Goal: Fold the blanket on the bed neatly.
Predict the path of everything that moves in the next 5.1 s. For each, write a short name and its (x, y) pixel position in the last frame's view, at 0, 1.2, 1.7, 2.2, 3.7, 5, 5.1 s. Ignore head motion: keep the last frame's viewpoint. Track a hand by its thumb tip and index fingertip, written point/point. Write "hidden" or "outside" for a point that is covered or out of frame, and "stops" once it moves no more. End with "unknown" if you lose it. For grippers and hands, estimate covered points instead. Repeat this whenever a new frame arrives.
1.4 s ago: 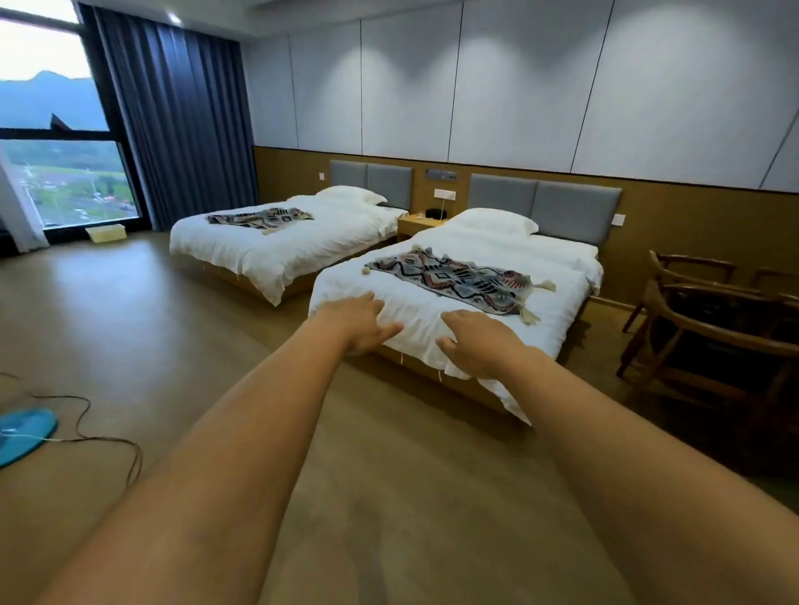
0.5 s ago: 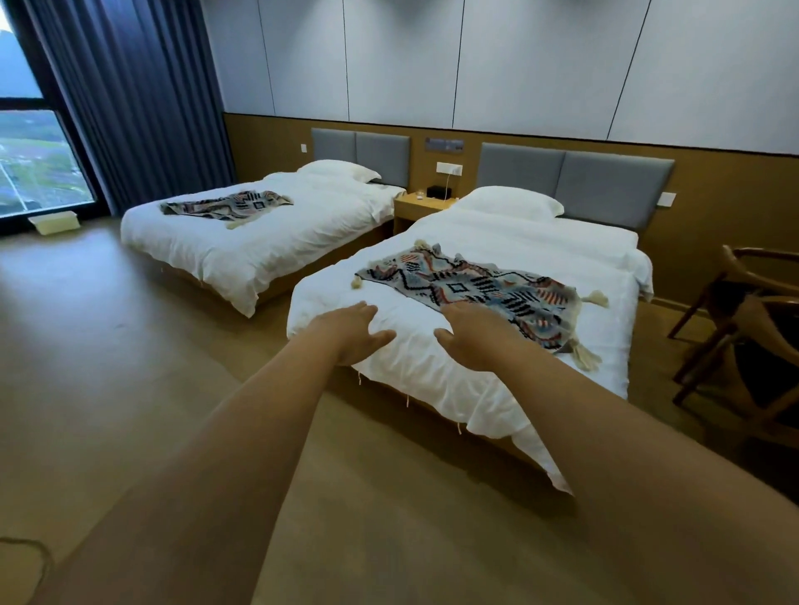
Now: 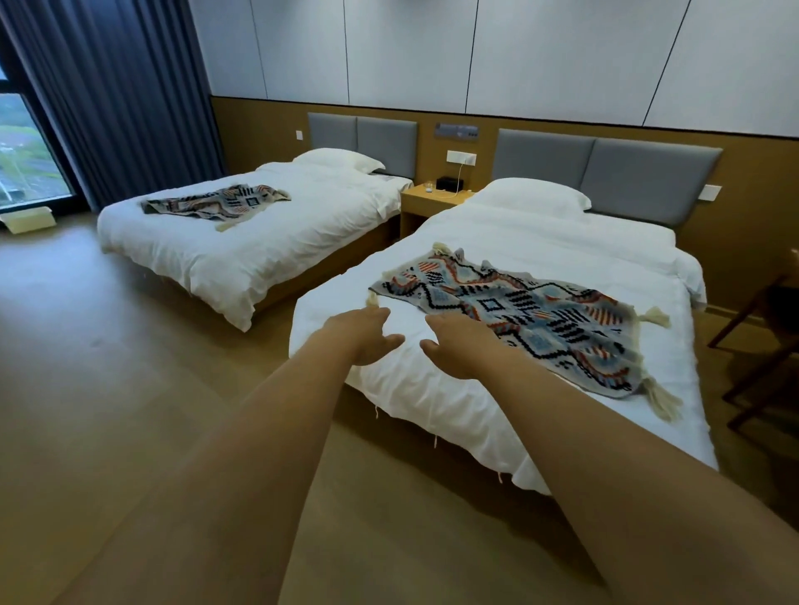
patterned knitted blanket with tassels: (499, 308) (499, 308) (499, 308) (482, 305) (436, 253) (453, 264) (449, 259)
left hand: (405, 335)/(389, 306) (363, 242)/(366, 236) (369, 276)/(377, 272) (379, 293)/(388, 289) (370, 256)/(379, 254) (436, 242)/(435, 244) (430, 237)/(429, 240)
right hand: (422, 338)/(429, 321) (384, 241)/(389, 238) (378, 274)/(385, 276) (385, 296)/(389, 296) (382, 264)/(384, 267) (444, 245)/(443, 246) (439, 241)/(439, 240)

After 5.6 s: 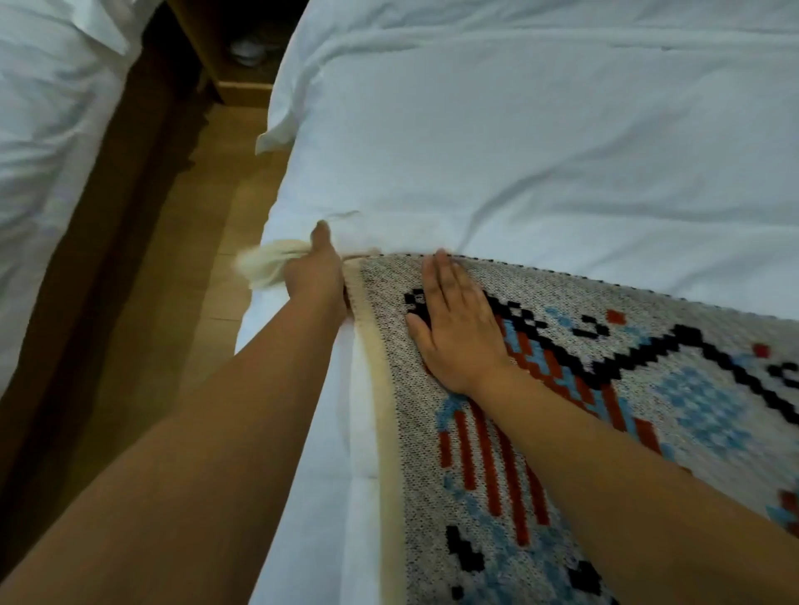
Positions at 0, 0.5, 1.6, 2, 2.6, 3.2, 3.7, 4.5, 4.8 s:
patterned knitted blanket with tassels: (649, 437) outside outside outside hidden outside outside outside outside
left hand: (328, 216)/(336, 252) (418, 444)/(406, 473) outside outside outside outside outside outside outside
right hand: (408, 309)/(433, 253) (430, 482)/(454, 412) outside outside outside outside outside outside outside

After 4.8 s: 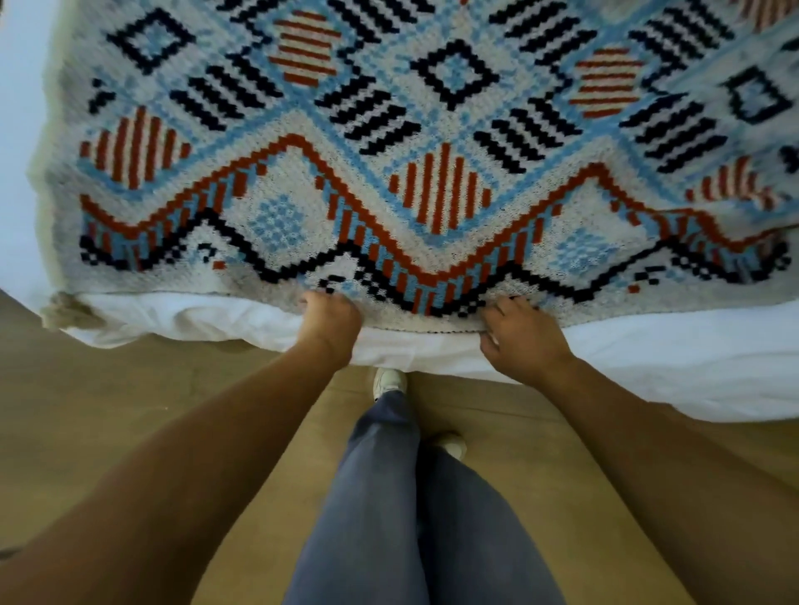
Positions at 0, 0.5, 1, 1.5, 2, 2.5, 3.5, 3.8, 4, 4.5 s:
patterned knitted blanket with tassels: (453, 81) (554, 93) (642, 116) (664, 115) (657, 88) (614, 58) outside outside outside outside
left hand: (338, 328)/(331, 307) (670, 316)/(679, 290) (709, 339)/(710, 322) (779, 329)/(771, 296) outside/(793, 224) (774, 15)/outside outside outside outside outside
right hand: (486, 330)/(492, 319) (729, 345)/(721, 317) outside/(786, 317) (798, 340)/(795, 341) outside outside outside outside outside outside

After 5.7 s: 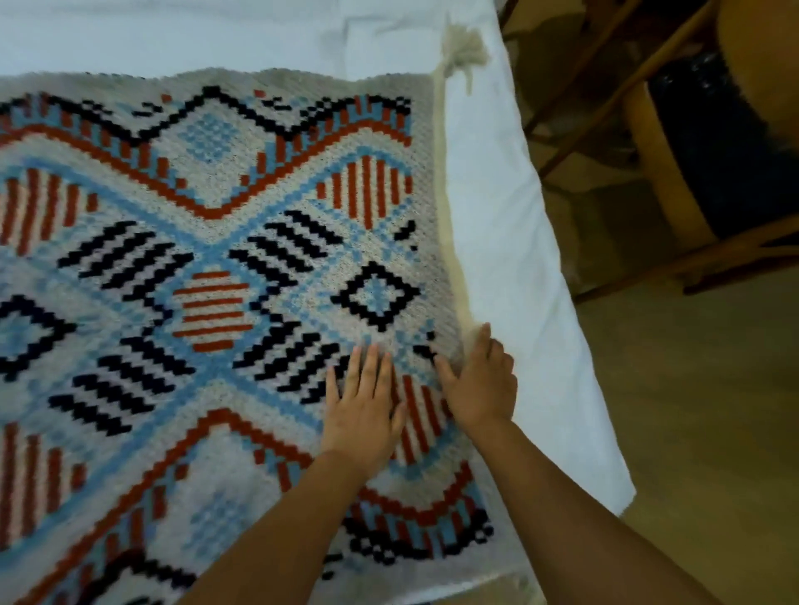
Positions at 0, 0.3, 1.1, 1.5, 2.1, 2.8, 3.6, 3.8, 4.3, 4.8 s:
patterned knitted blanket with tassels: (200, 318) (161, 357) outside outside outside outside outside outside outside outside
left hand: (409, 389)/(382, 343) (463, 499)/(429, 439) outside outside outside outside outside outside outside outside
right hand: (439, 351)/(485, 324) (469, 441)/(485, 455) (16, 513)/(20, 557) outside outside outside outside outside outside outside

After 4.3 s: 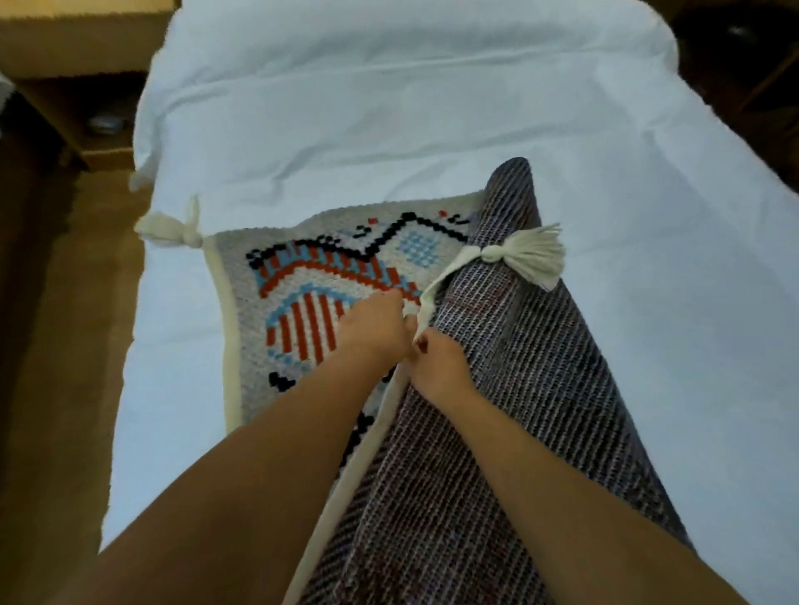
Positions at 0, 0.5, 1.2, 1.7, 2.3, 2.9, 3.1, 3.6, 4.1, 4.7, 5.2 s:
patterned knitted blanket with tassels: (462, 399) (470, 379) (374, 316) (310, 293) (315, 307) (371, 387) (402, 442) (393, 480) (376, 500) (374, 507) (459, 500)
left hand: (410, 306)/(394, 299) (474, 263)/(457, 250) (290, 213)/(292, 222) (211, 233)/(228, 208) (175, 226)/(175, 237) (257, 386)/(228, 408) (256, 449)/(233, 478) (246, 602)/outside outside outside outside
right hand: (406, 345)/(415, 357) (434, 300)/(439, 312) (294, 282)/(302, 290) (210, 296)/(215, 299) (208, 300)/(221, 293) (232, 441)/(262, 431) (226, 533)/(263, 492) outside/(263, 604) outside outside outside

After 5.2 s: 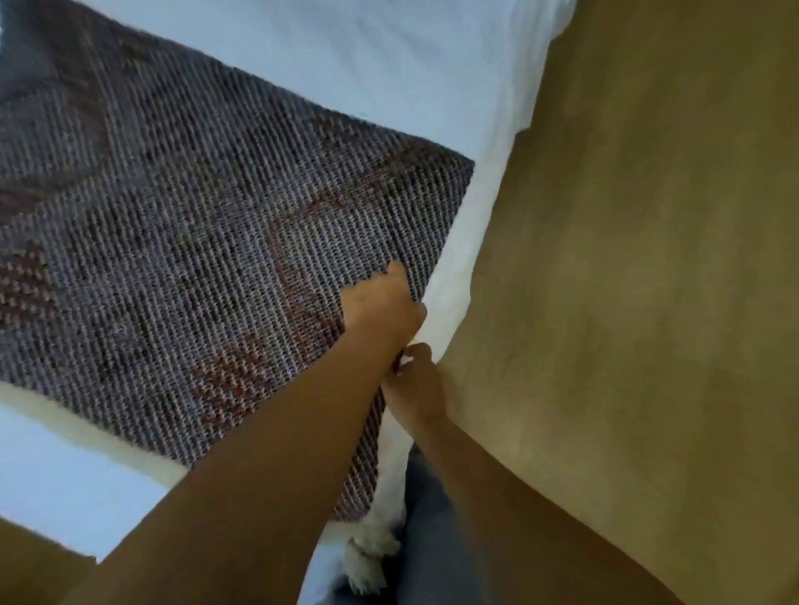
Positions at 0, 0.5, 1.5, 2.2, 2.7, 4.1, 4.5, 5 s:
patterned knitted blanket with tassels: (206, 231) (223, 236) (27, 219) outside outside outside outside outside
left hand: (423, 295)/(394, 274) (403, 293)/(395, 262) (177, 162)/(183, 167) outside outside outside outside outside
right hand: (382, 353)/(397, 358) (350, 400)/(352, 406) (63, 304)/(83, 305) outside outside outside/(20, 378) (63, 397)/(80, 388) (12, 300)/(45, 301)

